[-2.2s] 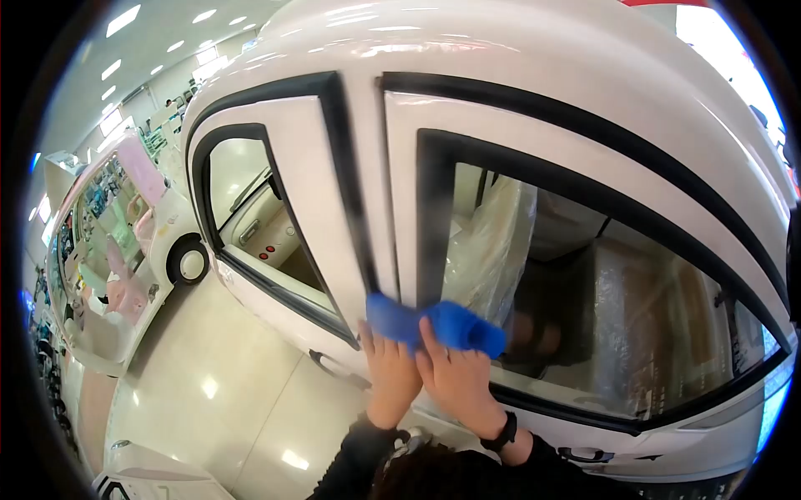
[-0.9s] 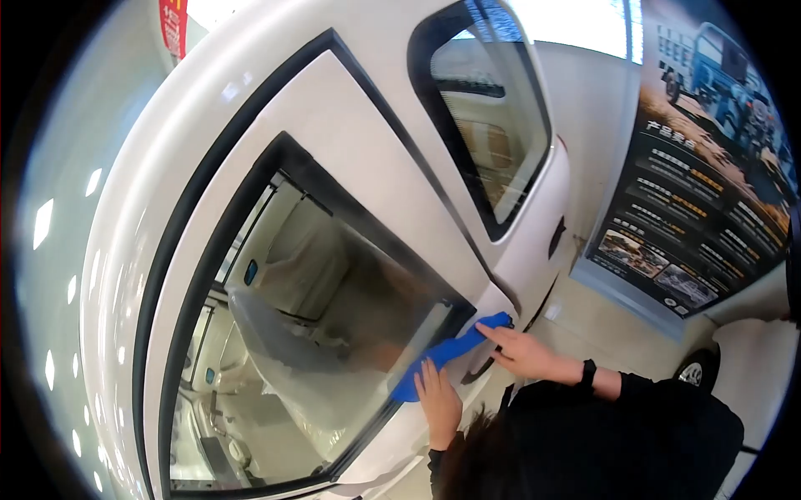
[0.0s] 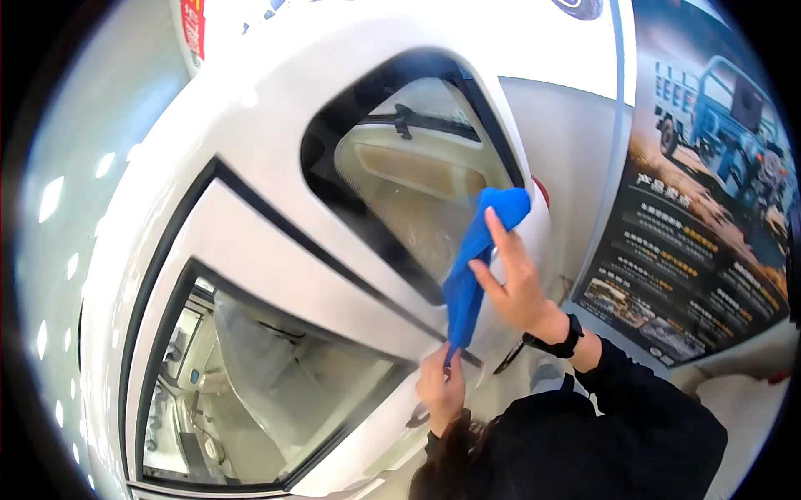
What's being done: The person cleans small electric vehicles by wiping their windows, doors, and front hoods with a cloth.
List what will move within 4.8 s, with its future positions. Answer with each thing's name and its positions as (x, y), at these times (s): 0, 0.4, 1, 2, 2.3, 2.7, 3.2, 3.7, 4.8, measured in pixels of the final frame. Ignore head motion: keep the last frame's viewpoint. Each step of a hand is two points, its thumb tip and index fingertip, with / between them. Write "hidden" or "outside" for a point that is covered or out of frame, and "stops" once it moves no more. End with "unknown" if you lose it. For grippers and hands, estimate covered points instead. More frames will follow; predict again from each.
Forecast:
blue cleaning cloth: (478, 256) (491, 168) (371, 169) (477, 194) (478, 210) (387, 179) (484, 188) (485, 220) (486, 288)
left hand: (451, 353)/(443, 344) (488, 264)/(484, 253) (424, 296)/(414, 295) (497, 261)/(463, 242) (491, 264)/(458, 251) (440, 242)/(385, 249) (488, 237)/(460, 223) (486, 268)/(469, 253) (524, 323)/(504, 302)
right hand: (476, 264)/(488, 213) (489, 164)/(492, 124) (354, 189)/(327, 141) (472, 203)/(459, 175) (483, 211)/(472, 179) (414, 190)/(375, 160) (490, 198)/(483, 161) (505, 224)/(495, 189) (497, 293)/(474, 282)

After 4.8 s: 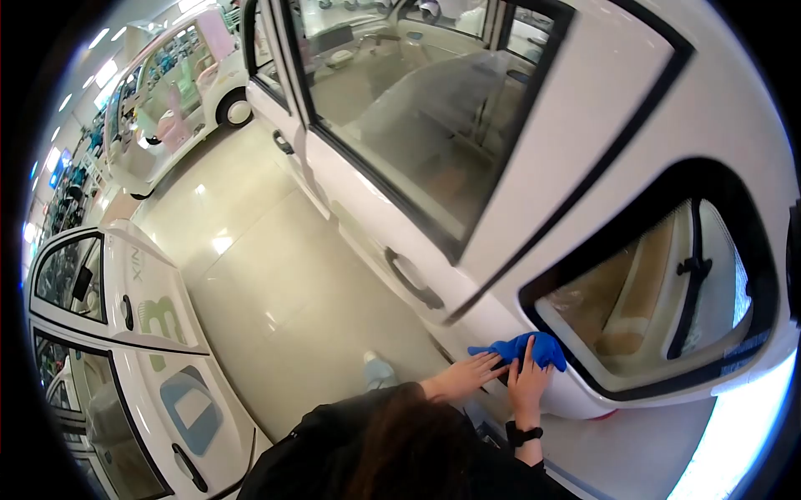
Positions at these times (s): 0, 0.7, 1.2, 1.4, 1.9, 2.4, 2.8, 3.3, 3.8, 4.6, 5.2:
blue cleaning cloth: (523, 350) (422, 265) (325, 170) (292, 150) (200, 157) (176, 130) (187, 121) (190, 92) (208, 73) (256, 47) (292, 30)
left hand: (478, 383)/(505, 366) (360, 297)/(371, 261) (285, 207)/(281, 183) (263, 177)/(257, 158) (203, 168)/(200, 161) (175, 133)/(175, 132) (185, 115)/(184, 114) (190, 95)/(189, 95) (207, 74)/(209, 72) (255, 44)/(259, 42) (292, 29)/(297, 28)
right hand: (516, 361)/(532, 338) (422, 264)/(425, 233) (320, 181)/(319, 169) (283, 165)/(283, 155) (200, 151)/(196, 152) (180, 126)/(176, 122) (194, 119)/(191, 116) (188, 93)/(189, 92) (206, 71)/(209, 71) (258, 45)/(260, 46) (290, 31)/(287, 34)

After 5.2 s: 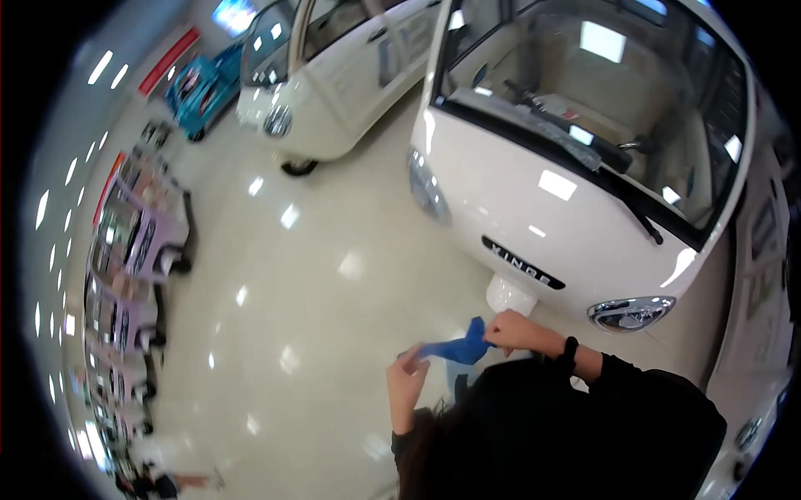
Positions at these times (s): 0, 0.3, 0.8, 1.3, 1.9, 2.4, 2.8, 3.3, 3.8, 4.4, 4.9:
blue cleaning cloth: (459, 346) (441, 306) (478, 274) (493, 163) (442, 123) (445, 124) (517, 151) (572, 178) (520, 198) (440, 127) (423, 137)
left hand: (427, 364)/(420, 345) (414, 314)/(417, 305) (428, 263)/(427, 261) (464, 133)/(462, 126) (432, 117)/(422, 104) (433, 120)/(422, 107) (512, 147)/(497, 126) (568, 176)/(558, 150) (511, 204)/(518, 183) (433, 129)/(430, 111) (423, 156)/(411, 142)
right hand: (490, 337)/(498, 347) (487, 337)/(492, 341) (525, 285)/(530, 293) (510, 167)/(526, 159) (439, 131)/(442, 114) (439, 129)/(442, 112) (517, 155)/(524, 135) (576, 178)/(591, 170) (515, 218)/(536, 206) (447, 131)/(458, 113) (424, 143)/(431, 126)

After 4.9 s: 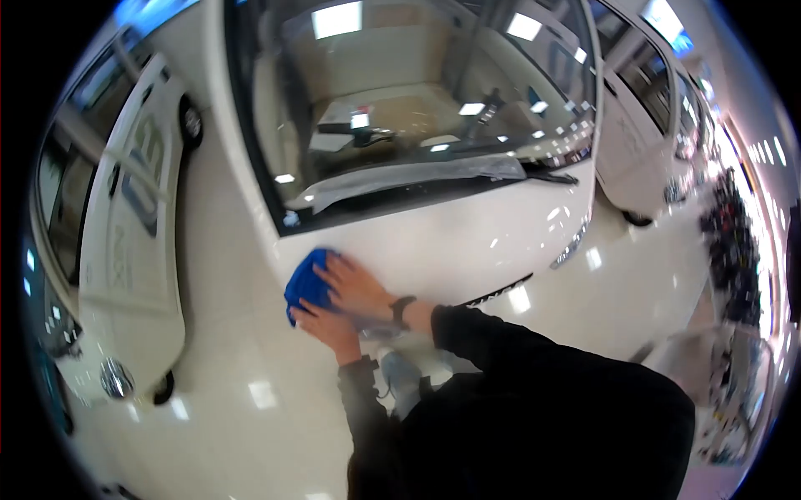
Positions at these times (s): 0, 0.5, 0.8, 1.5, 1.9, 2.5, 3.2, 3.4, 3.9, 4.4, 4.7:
blue cleaning cloth: (313, 285) (488, 248) (572, 218) (591, 198) (585, 223) (447, 292) (473, 248) (513, 224) (526, 218) (427, 280) (370, 292)
left hand: (329, 303)/(299, 301) (500, 261)/(483, 234) (571, 240)/(571, 213) (602, 215)/(604, 193) (592, 238)/(597, 222) (453, 317)/(467, 299) (473, 268)/(477, 234) (520, 240)/(524, 210) (534, 229)/(536, 201) (422, 302)/(413, 277) (367, 313)/(344, 295)
right hand: (330, 294)/(317, 267) (512, 270)/(515, 247) (574, 236)/(588, 219) (593, 202)/(596, 198) (588, 232)/(596, 229) (456, 332)/(445, 313) (498, 252)/(492, 263) (534, 232)/(531, 241) (543, 225)/(543, 231) (453, 280)/(460, 250) (388, 291)/(381, 253)

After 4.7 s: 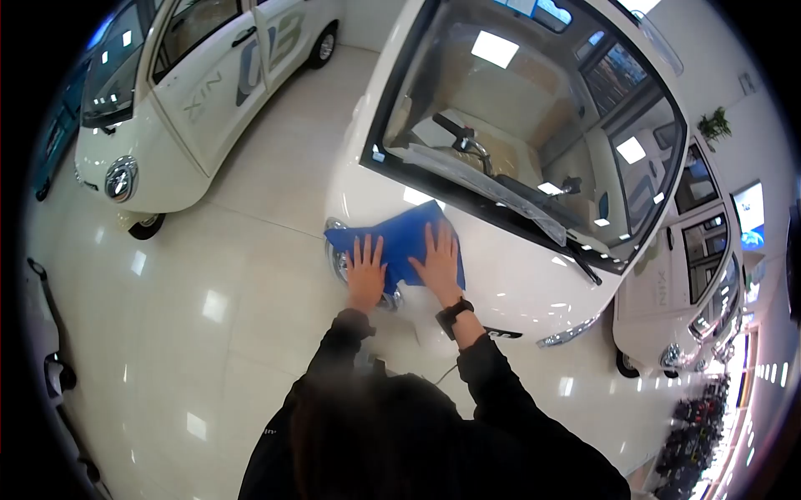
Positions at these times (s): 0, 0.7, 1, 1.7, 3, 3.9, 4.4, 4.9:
blue cleaning cloth: (400, 247) (392, 284) (357, 254) (335, 157) (354, 22) outside outside outside
left hand: (385, 263)/(380, 236) (353, 321)/(356, 312) (308, 276)/(319, 266) (287, 163)/(300, 158) (332, 22)/(338, 20) outside outside outside
right hand: (414, 257)/(431, 224) (395, 300)/(416, 264) (360, 266)/(390, 238) (337, 173)/(364, 156) (371, 21)/(371, 29) outside outside outside

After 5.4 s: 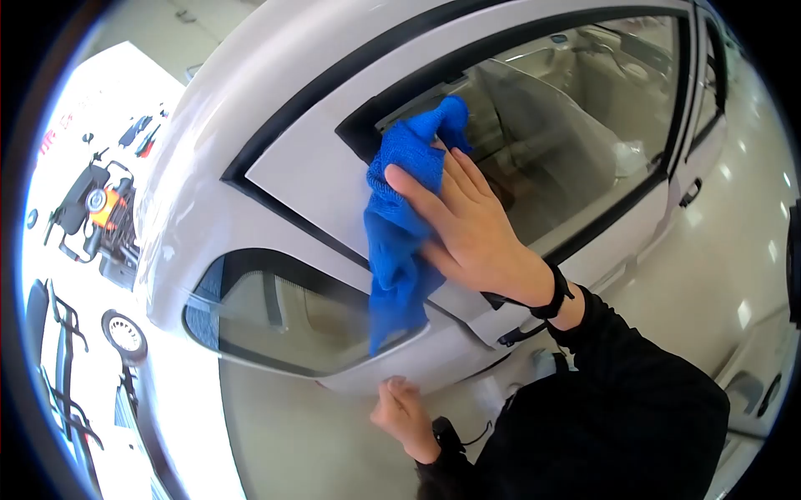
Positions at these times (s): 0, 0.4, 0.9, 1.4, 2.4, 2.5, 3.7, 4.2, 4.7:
blue cleaning cloth: (405, 212) (430, 196) (622, 74) (668, 132) (560, 258) (569, 255) (634, 207) (612, 227) (663, 186)
left hand: (387, 380)/(404, 382) (413, 377)/(413, 347) (626, 188)/(620, 141) (608, 195)/(602, 158) (511, 303)/(505, 280) (510, 297)/(509, 274) (617, 228)/(607, 224) (614, 249)/(586, 232) (620, 227)/(624, 216)
right hand: (418, 231)/(384, 172) (437, 224)/(408, 166) (620, 96)/(633, 36) (670, 137)/(679, 99) (602, 240)/(585, 214) (613, 236)/(602, 213) (647, 185)/(642, 182) (627, 196)/(622, 190) (698, 156)/(692, 154)

